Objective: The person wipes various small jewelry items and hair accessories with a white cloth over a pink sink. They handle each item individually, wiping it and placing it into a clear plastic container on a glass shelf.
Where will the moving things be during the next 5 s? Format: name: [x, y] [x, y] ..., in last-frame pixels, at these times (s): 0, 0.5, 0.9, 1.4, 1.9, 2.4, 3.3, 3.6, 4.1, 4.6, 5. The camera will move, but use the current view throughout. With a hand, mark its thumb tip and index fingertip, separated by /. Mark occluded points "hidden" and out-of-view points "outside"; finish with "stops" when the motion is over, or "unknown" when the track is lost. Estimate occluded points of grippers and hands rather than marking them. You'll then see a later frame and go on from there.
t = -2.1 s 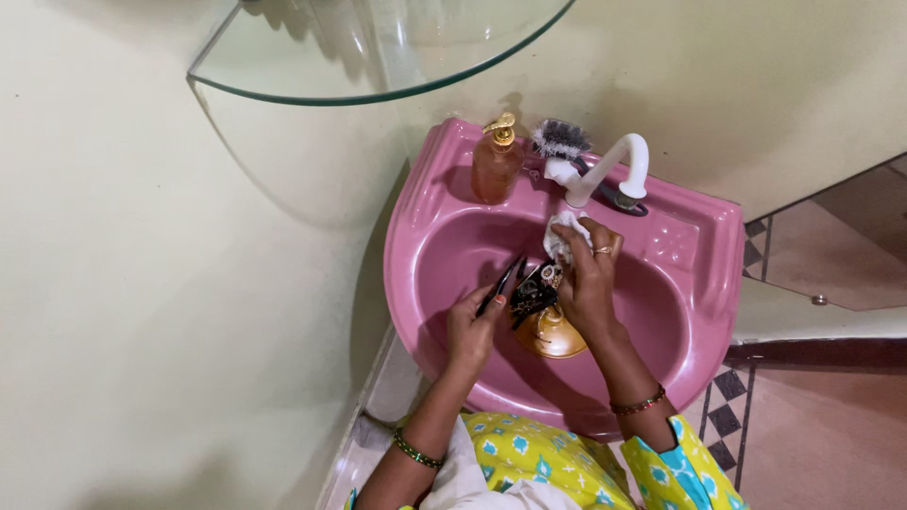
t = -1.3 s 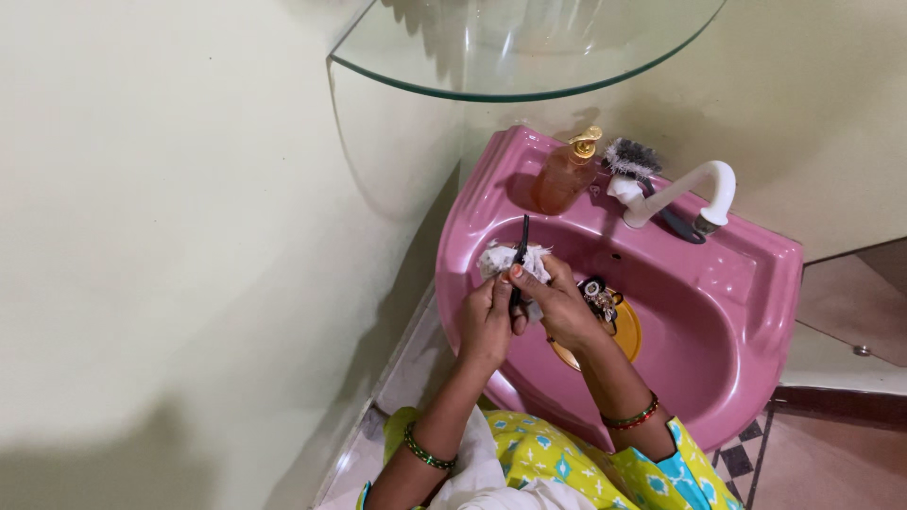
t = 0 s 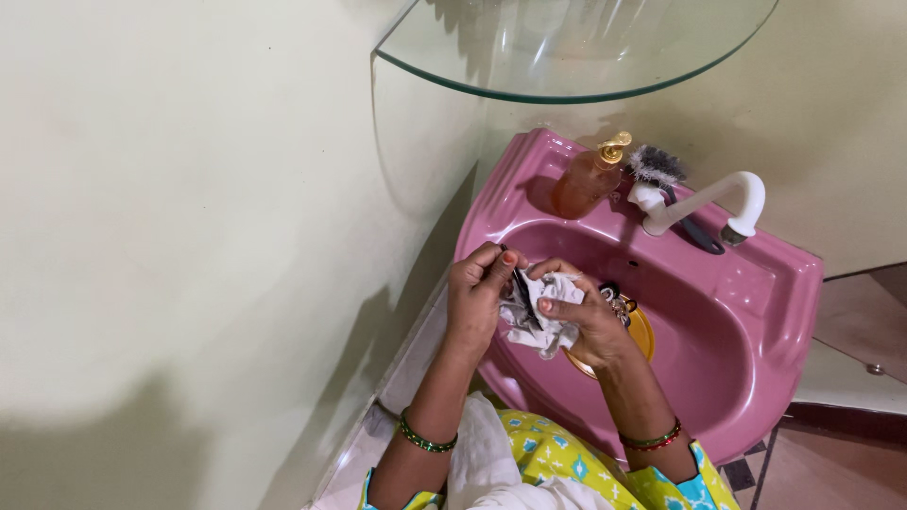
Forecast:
white cloth: [543, 312] [554, 294] [534, 299] [542, 299] [536, 310] [559, 283] [515, 337] [543, 298] [555, 290] [552, 289] [550, 316]
long black hair clip: [523, 293] [522, 286] [511, 293] [514, 309] [515, 313] [517, 300] [505, 295] [513, 300] [512, 310] [505, 307] [499, 301]
left hand: [515, 253]/[524, 265] [514, 266]/[528, 268] [512, 270]/[522, 247] [516, 283]/[526, 257] [526, 309]/[532, 290] [522, 312]/[532, 282] [487, 275]/[523, 277] [509, 278]/[526, 272] [510, 280]/[522, 266] [503, 279]/[515, 266] [505, 284]/[512, 265]
right hand: [541, 301]/[535, 276] [541, 279]/[547, 268] [537, 309]/[525, 282] [532, 299]/[528, 277] [545, 308]/[531, 276] [552, 294]/[545, 263] [516, 338]/[506, 307] [538, 298]/[529, 274] [539, 289]/[539, 270] [534, 292]/[536, 269] [529, 321]/[527, 296]

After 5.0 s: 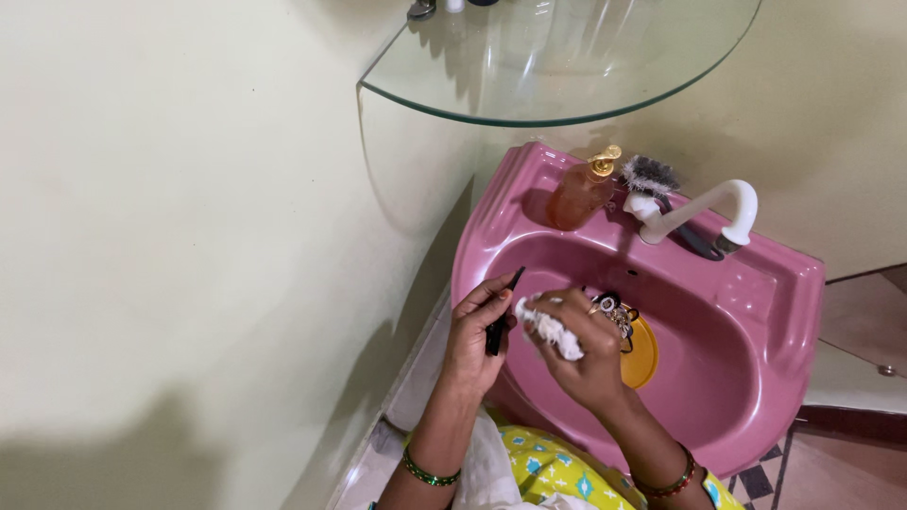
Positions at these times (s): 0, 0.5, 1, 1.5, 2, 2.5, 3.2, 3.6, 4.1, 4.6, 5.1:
white cloth: [550, 329] [563, 309] [549, 321] [533, 332] [523, 344] [517, 359] [524, 344] [541, 300] [538, 298] [535, 344] [529, 341]
left hand: [506, 296]/[512, 277] [506, 295]/[516, 280] [495, 292]/[505, 279] [488, 292]/[498, 282] [487, 290]/[498, 286] [491, 289]/[505, 279] [499, 295]/[506, 286] [507, 297]/[516, 289] [506, 298]/[514, 292] [496, 290]/[503, 286] [499, 294]/[506, 287]
right hand: [530, 334]/[526, 309] [540, 313]/[539, 289] [530, 326]/[526, 303] [523, 343]/[516, 317] [514, 353]/[508, 323] [518, 368]/[505, 338] [528, 348]/[510, 317] [538, 310]/[528, 282] [535, 305]/[525, 278] [527, 353]/[514, 322] [530, 353]/[510, 323]

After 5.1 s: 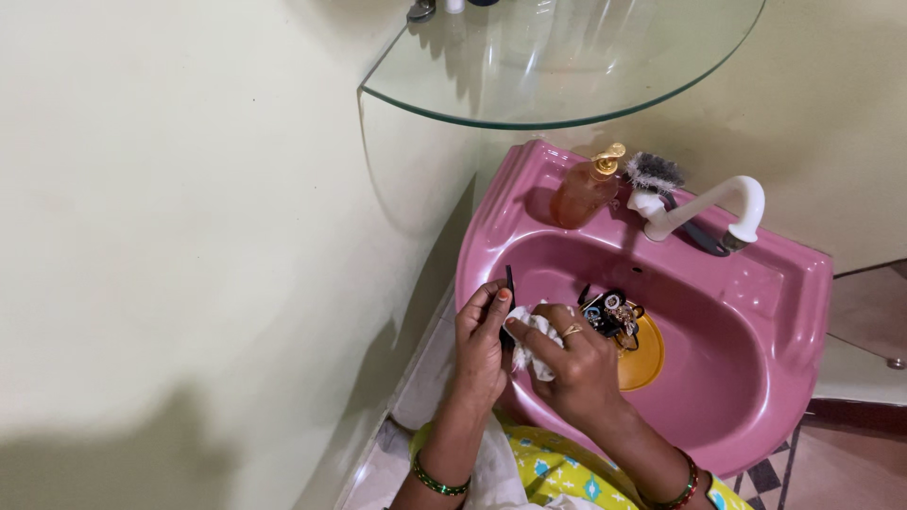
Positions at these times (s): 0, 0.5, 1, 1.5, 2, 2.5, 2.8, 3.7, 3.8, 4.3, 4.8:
white cloth: [533, 341] [548, 338] [601, 296] [583, 311] [561, 323] [562, 335] [598, 293] [561, 367] [565, 372] [586, 394] [586, 394]
long black hair clip: [507, 307] [516, 322] [530, 321] [531, 310] [535, 311] [536, 311] [535, 317] [536, 340] [540, 341] [545, 330] [612, 310]
left hand: [502, 294]/[509, 287] [513, 300]/[517, 302] [532, 324]/[538, 295] [534, 327]/[529, 281] [538, 326]/[529, 285] [539, 330]/[534, 284] [538, 333]/[531, 292] [537, 351]/[537, 333] [538, 349]/[540, 334] [545, 328]/[549, 313] [620, 322]/[619, 297]
right hand: [534, 354]/[513, 324] [547, 342]/[529, 320] [574, 297]/[572, 273] [579, 318]/[560, 286] [566, 329]/[544, 303] [556, 340]/[546, 318] [576, 299]/[568, 274] [556, 355]/[551, 339] [562, 361]/[554, 344] [552, 350]/[551, 339] [603, 344]/[608, 322]

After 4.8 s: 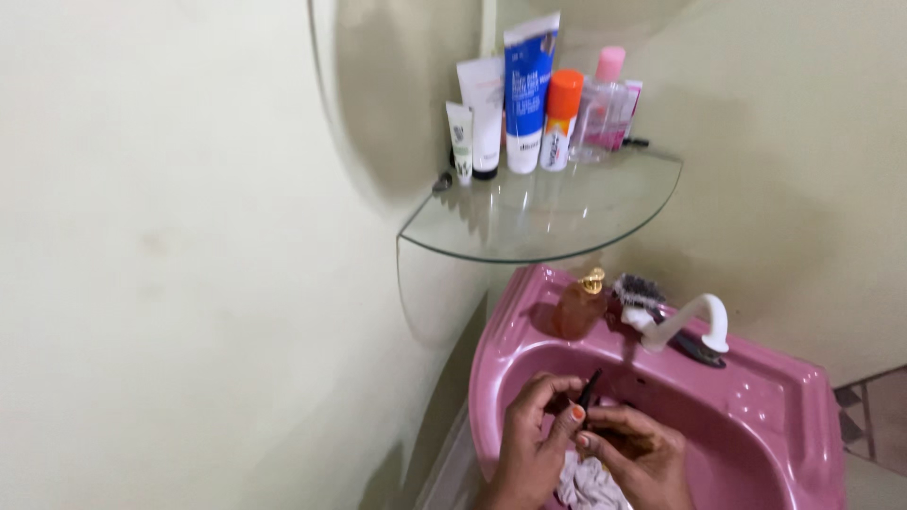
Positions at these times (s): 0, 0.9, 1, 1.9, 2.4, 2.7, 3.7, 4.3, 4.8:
white cloth: [588, 482] [588, 482] [588, 482] [588, 482] [588, 482] [588, 482] [578, 477] [624, 479] [608, 441]
long black hair clip: [584, 401] outside hidden hidden hidden hidden hidden hidden hidden
left hand: [583, 408]/[581, 387] outside unknown
right hand: [584, 436]/[587, 414] outside outside outside unknown

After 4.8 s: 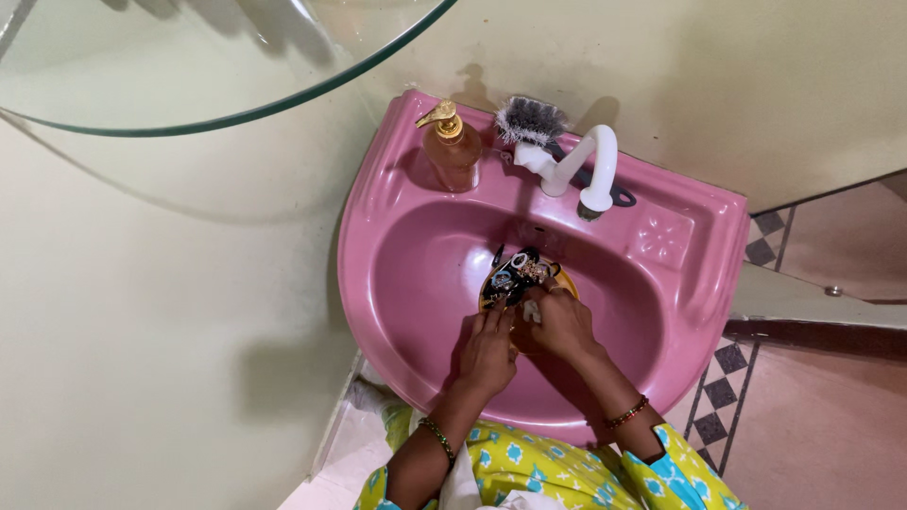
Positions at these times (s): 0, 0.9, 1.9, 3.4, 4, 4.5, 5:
white cloth: [531, 310] [538, 301] [582, 328] [600, 336] [628, 344] [620, 344] [619, 348]
gold jeweled hair clip: hidden hidden [555, 293] [570, 302] [597, 317] [592, 315] [588, 318]
small ornate metal hair clip: hidden hidden hidden [542, 324] [522, 323] [528, 328] [531, 334]
left hand: [511, 353]/[509, 307] [512, 360]/[513, 328] [519, 336]/[521, 313] [551, 339]/[544, 310] [536, 339]/[522, 312] [523, 342]/[528, 321] [518, 342]/[535, 318]
right hand: [535, 323]/[529, 302] [544, 315]/[531, 277] [568, 328]/[559, 298] [588, 322]/[589, 310] [616, 328]/[624, 309] [611, 327]/[619, 311] [608, 333]/[616, 316]

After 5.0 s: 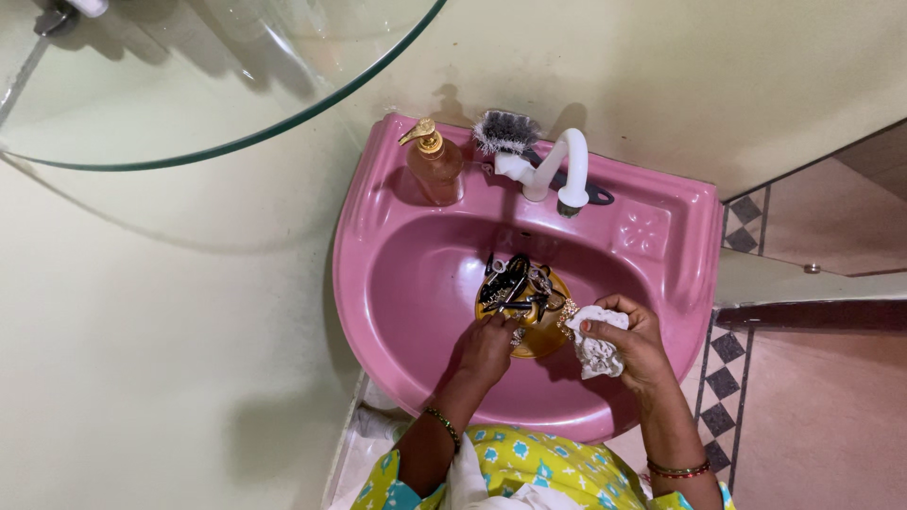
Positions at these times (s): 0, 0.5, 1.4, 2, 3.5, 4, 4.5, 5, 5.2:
white cloth: [599, 341] [586, 343] [382, 297] [351, 259] [331, 369] [331, 355] [331, 335] [342, 334] [378, 348]
gold jeweled hair clip: [567, 315] [552, 310] [388, 296] [349, 305] [361, 288] [346, 289] [344, 291] [344, 288] [337, 292]
small ornate metal hair clip: [516, 336] [507, 344] [480, 369] [480, 369] [480, 369] hidden hidden hidden hidden
left hand: [504, 345]/[518, 320] [536, 321]/[540, 315] [404, 295]/[409, 289] [333, 313]/[341, 305] [350, 296]/[352, 284] [334, 300]/[335, 289] [333, 305]/[336, 293] [336, 303]/[338, 290] [342, 308]/[335, 288]
right hand: [587, 327]/[593, 310] [574, 328]/[580, 311] [386, 284]/[376, 273] [340, 245]/[326, 236] [350, 371]/[314, 348] [333, 348]/[301, 330] [336, 338]/[311, 324] [343, 343]/[325, 323] [371, 343]/[355, 327]

